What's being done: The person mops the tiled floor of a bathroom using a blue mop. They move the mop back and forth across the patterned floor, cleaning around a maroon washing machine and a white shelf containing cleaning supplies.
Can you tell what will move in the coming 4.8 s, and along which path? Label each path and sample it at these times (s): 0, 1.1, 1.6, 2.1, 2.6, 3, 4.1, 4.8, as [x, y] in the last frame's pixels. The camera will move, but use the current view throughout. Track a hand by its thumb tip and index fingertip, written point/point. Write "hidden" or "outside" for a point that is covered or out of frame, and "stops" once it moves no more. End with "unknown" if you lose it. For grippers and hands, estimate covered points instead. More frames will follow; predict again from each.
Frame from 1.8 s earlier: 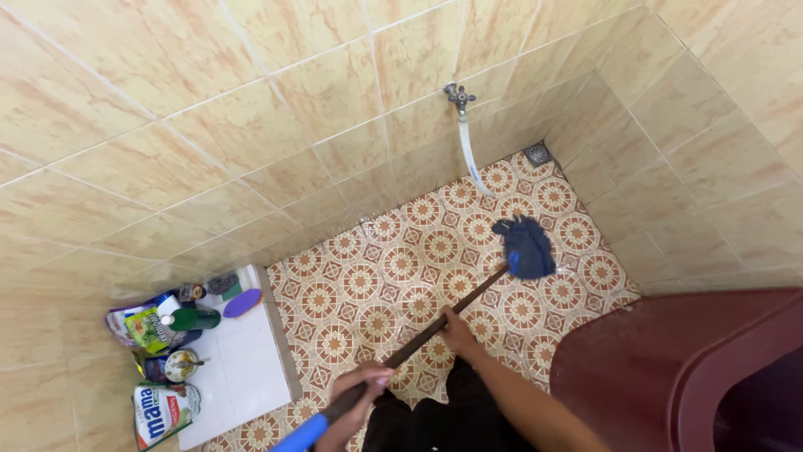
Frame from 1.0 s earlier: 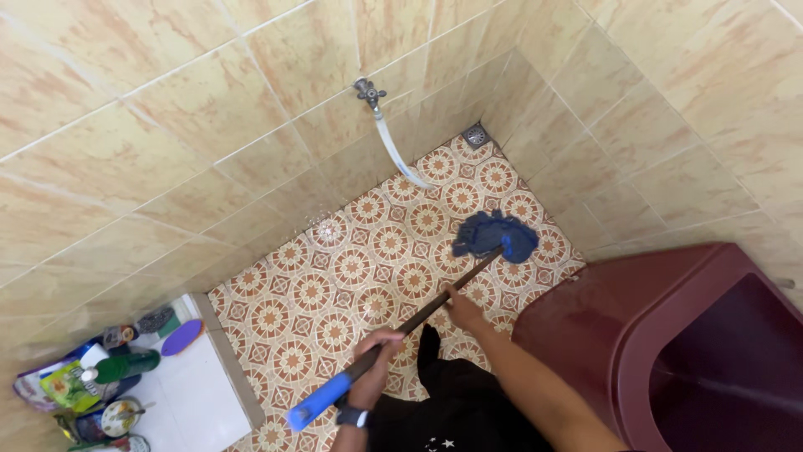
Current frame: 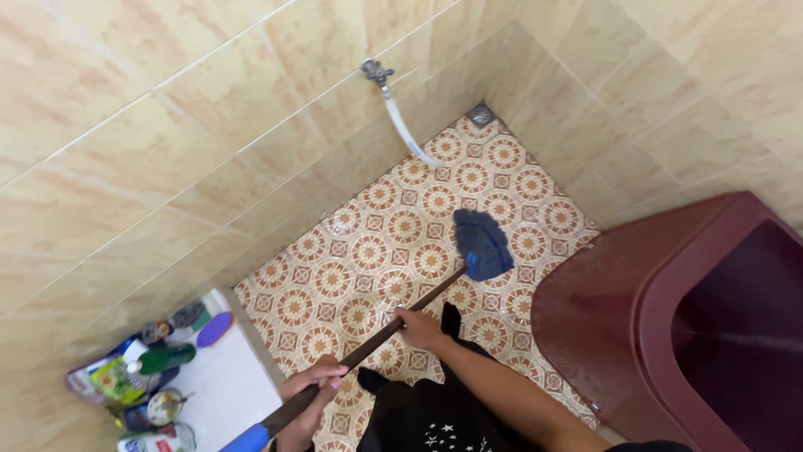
blue mop with brown handle: [389, 330] [481, 312] [402, 373] [482, 342] [540, 314] [472, 364] [529, 298] [434, 346]
left hand: [339, 383]/[342, 369] [465, 360]/[471, 358] [361, 436]/[366, 425] [468, 392]/[473, 387] [538, 359]/[547, 357] [452, 438]/[459, 436] [533, 347]/[537, 344] [419, 416]/[423, 412]
right hand: [400, 329]/[397, 320] [480, 297]/[485, 287] [410, 359]/[410, 350] [481, 335]/[481, 323] [530, 314]/[539, 288] [470, 350]/[469, 330] [526, 290]/[535, 266] [431, 325]/[437, 314]

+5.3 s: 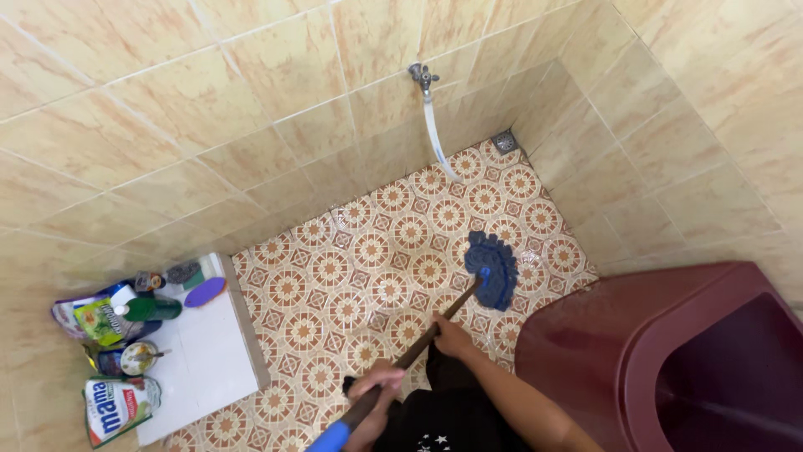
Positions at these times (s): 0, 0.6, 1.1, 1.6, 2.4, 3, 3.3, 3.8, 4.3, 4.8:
blue mop with brown handle: [428, 336] [500, 287] [435, 343] [417, 334] [483, 249] [434, 310] [441, 311] [503, 233] [468, 255] [411, 315]
left hand: [403, 387]/[403, 378] [498, 321]/[501, 316] [415, 401]/[420, 392] [392, 412]/[388, 403] [477, 278]/[481, 272] [424, 368]/[429, 362] [441, 375]/[439, 374] [513, 259]/[519, 256] [463, 300]/[468, 295] [395, 377]/[392, 372]
right hand: [433, 334]/[430, 310] [500, 295]/[512, 268] [428, 323]/[438, 311] [409, 345]/[415, 330] [496, 270]/[509, 248] [426, 309]/[428, 303] [428, 318]/[437, 315] [499, 229]/[510, 204] [477, 276]/[487, 243] [408, 325]/[407, 316]

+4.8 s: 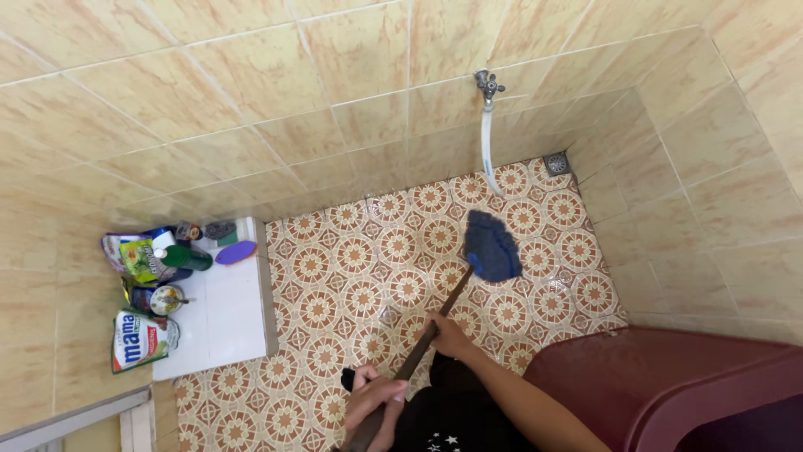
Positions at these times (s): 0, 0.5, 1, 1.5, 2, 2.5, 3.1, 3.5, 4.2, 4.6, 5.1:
blue mop with brown handle: [432, 330] [495, 293] [500, 267] [436, 335] [432, 321] [455, 291] [301, 375] [313, 371] [361, 315] [284, 359] [237, 380]
left hand: [405, 391]/[404, 387] [490, 329]/[491, 325] [484, 307]/[487, 304] [389, 418]/[392, 413] [404, 386]/[401, 380] [447, 342]/[452, 333] outside outside [328, 373]/[328, 367] [208, 443]/[209, 438] outside/[153, 441]
right hand: [425, 336]/[426, 327] [496, 286]/[511, 260] [521, 347]/[538, 332] [420, 344]/[429, 313] [425, 316]/[425, 307] [448, 303]/[457, 262] [307, 380]/[311, 376] [328, 378]/[321, 369] [380, 313]/[390, 282] [307, 341]/[314, 332] [270, 372]/[264, 364]

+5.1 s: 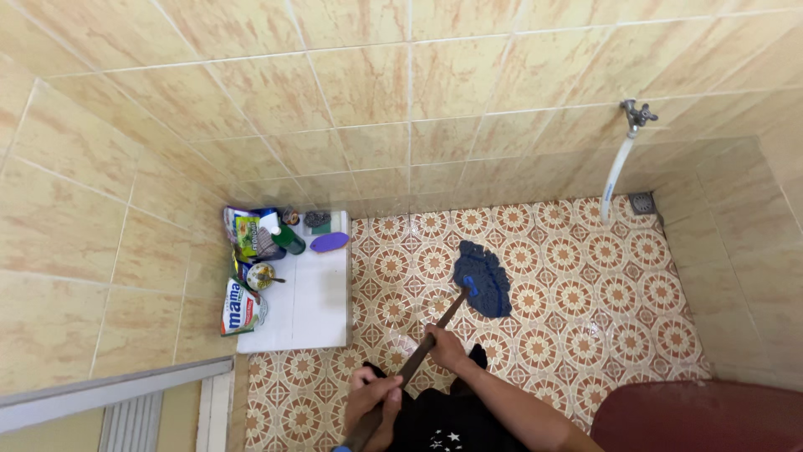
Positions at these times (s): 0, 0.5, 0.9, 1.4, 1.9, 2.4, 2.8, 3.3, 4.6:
blue mop with brown handle: [428, 340] [475, 302] [440, 319] [377, 341] [389, 300] [350, 317] [306, 342] [327, 313] [376, 307]
left hand: [399, 391]/[399, 378] [466, 338]/[469, 333] [412, 376]/[414, 366] [339, 435]/[337, 428] [358, 342]/[359, 333] [288, 388]/[286, 376] [231, 437]/[235, 425] [275, 378]/[274, 363] [356, 347]/[357, 332]
right hand: [430, 342]/[424, 333] [472, 290]/[490, 262] [437, 309]/[442, 292] [369, 358]/[375, 351] [392, 283]/[401, 258] [351, 318]/[354, 307] [300, 366]/[308, 364] [338, 310]/[337, 303] [392, 288]/[393, 283]

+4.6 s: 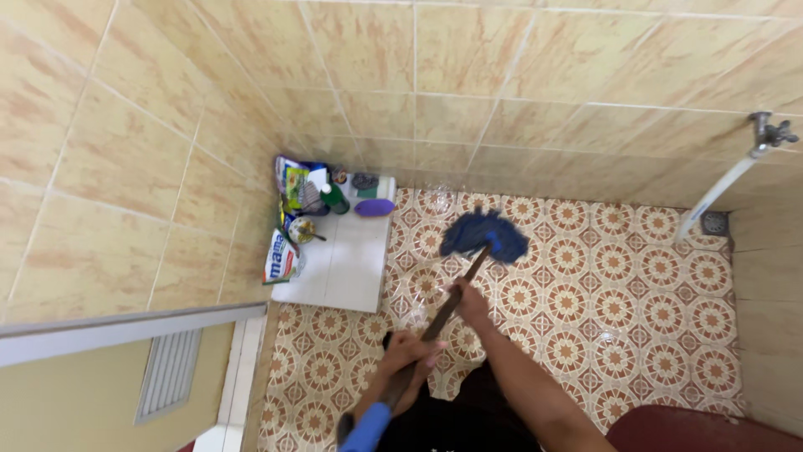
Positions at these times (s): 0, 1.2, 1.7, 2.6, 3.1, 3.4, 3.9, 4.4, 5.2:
blue mop with brown handle: [443, 314] [498, 350] [550, 327] [468, 358] [578, 335] [624, 337] [543, 366] [546, 360] [617, 345]
left hand: [440, 365]/[445, 351] [528, 406]/[533, 405] [569, 374]/[578, 373] [444, 436]/[446, 430] [610, 384]/[617, 386] [659, 404]/[672, 407] [544, 439]/[550, 440] [554, 414]/[560, 404] [638, 412]/[645, 410]
right hand: [449, 291]/[449, 285] [486, 316]/[493, 315] [547, 310]/[550, 282] [447, 350]/[454, 346] [556, 311]/[565, 303] [600, 323]/[603, 298] [517, 354]/[525, 354] [524, 341]/[528, 343] [593, 334]/[596, 319]

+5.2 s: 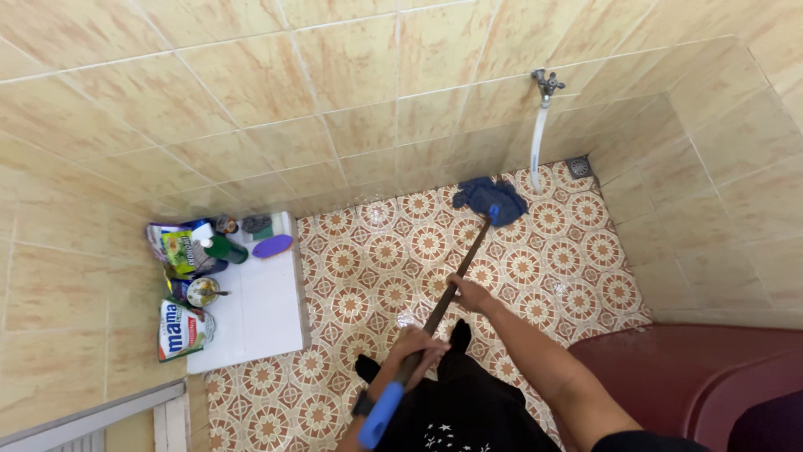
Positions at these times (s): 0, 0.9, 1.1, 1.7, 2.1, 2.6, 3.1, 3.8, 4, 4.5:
blue mop with brown handle: [445, 299] [467, 290] [494, 267] [464, 300] [435, 307] [543, 243] [562, 239] [449, 293] [473, 266] [578, 237]
left hand: [446, 352]/[449, 349] [467, 312]/[471, 296] [497, 292]/[504, 285] [457, 338]/[466, 333] [422, 342]/[424, 335] [530, 271]/[536, 270] [541, 279]/[549, 274] [426, 322]/[429, 310] [466, 273]/[469, 266] [582, 257]/[591, 254]
right hand: [444, 297]/[444, 282] [461, 277]/[465, 268] [489, 268]/[494, 245] [454, 294]/[459, 288] [424, 300]/[432, 298] [520, 267]/[533, 250] [536, 305]/[549, 289] [441, 284]/[450, 285] [477, 264]/[479, 259] [566, 245]/[577, 223]

